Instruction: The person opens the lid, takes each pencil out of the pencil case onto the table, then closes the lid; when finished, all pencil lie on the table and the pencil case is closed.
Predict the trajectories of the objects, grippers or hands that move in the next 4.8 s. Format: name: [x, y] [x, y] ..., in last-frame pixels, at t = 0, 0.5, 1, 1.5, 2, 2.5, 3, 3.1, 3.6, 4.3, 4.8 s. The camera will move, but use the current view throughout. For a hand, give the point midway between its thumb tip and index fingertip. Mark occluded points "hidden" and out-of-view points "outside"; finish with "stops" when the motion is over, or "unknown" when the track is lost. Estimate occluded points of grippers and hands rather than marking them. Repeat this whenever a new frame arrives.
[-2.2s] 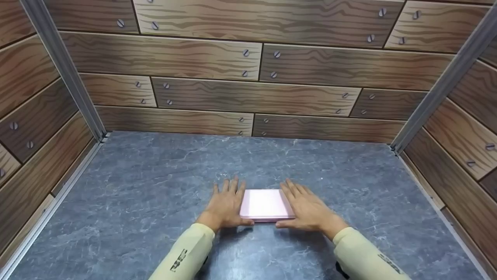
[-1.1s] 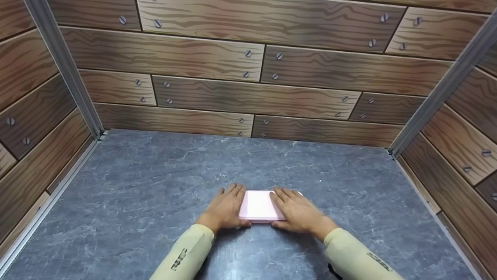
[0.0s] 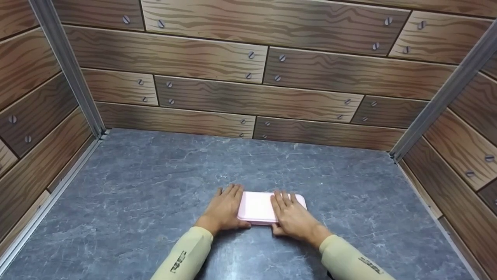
right hand: [279, 212] [278, 212] [278, 212] [278, 211] [278, 214] [278, 215] [278, 213] [280, 214] [281, 214] [283, 181] [289, 188]

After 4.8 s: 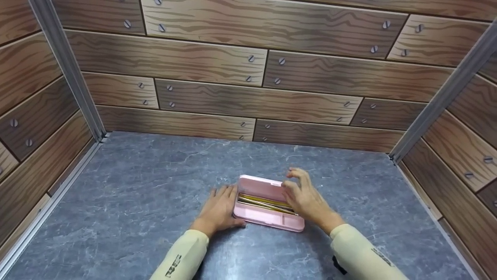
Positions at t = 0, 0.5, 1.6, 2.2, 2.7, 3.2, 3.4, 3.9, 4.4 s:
right hand: [290, 190] [290, 193] [288, 202] [279, 204] [280, 203] [281, 199] [284, 204] [285, 212] [285, 212]

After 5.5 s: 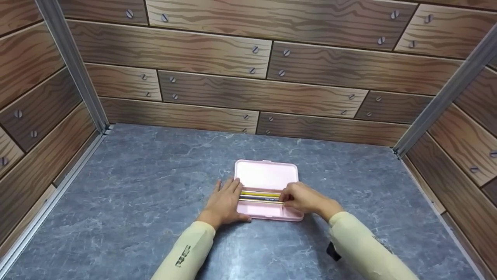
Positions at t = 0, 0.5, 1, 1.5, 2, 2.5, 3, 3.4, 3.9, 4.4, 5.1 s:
pale yellow pencil: [264, 201] [273, 199] [319, 184] [337, 193] [340, 198] [346, 203] [346, 204] [349, 207] stops
right hand: [289, 207] [304, 202] [344, 198] [353, 211] [352, 215] [350, 215] [350, 215] [342, 199] [306, 196] [290, 200] [289, 198]

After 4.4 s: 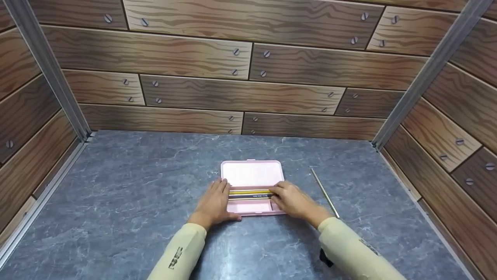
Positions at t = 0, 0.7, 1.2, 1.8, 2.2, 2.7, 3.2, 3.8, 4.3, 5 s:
yellow pencil: [253, 192] [253, 192] [252, 191] [252, 191] [253, 192] [262, 191] [296, 182] [327, 177] [330, 185] [331, 188]
right hand: [277, 196] [276, 194] [276, 194] [278, 195] [279, 195] [293, 192] [320, 190] [345, 197] [345, 205] [346, 207]

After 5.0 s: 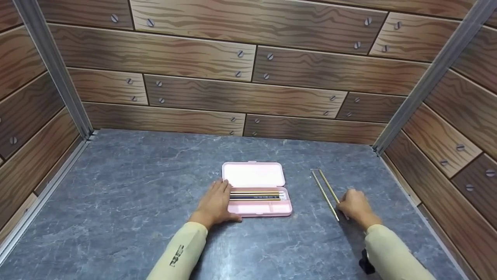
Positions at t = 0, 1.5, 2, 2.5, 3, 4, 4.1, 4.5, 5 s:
dark blue pencil: [257, 198] [257, 198] [257, 198] [254, 197] [255, 197] [255, 196] [255, 195] [263, 191] [310, 171]
right hand: [346, 211] [277, 198] [278, 199] [278, 199] [277, 198] [278, 197] [279, 196] [291, 195] [328, 188]

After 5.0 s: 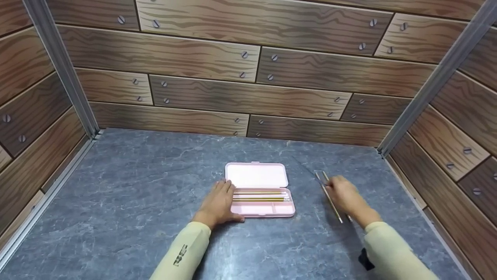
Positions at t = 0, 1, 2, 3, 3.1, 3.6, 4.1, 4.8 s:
dark blue pencil: [313, 173] [345, 187] [342, 190] stops
right hand: [332, 190] [364, 208] [361, 211] [350, 201] [344, 197] [309, 191] [288, 195] [281, 200]

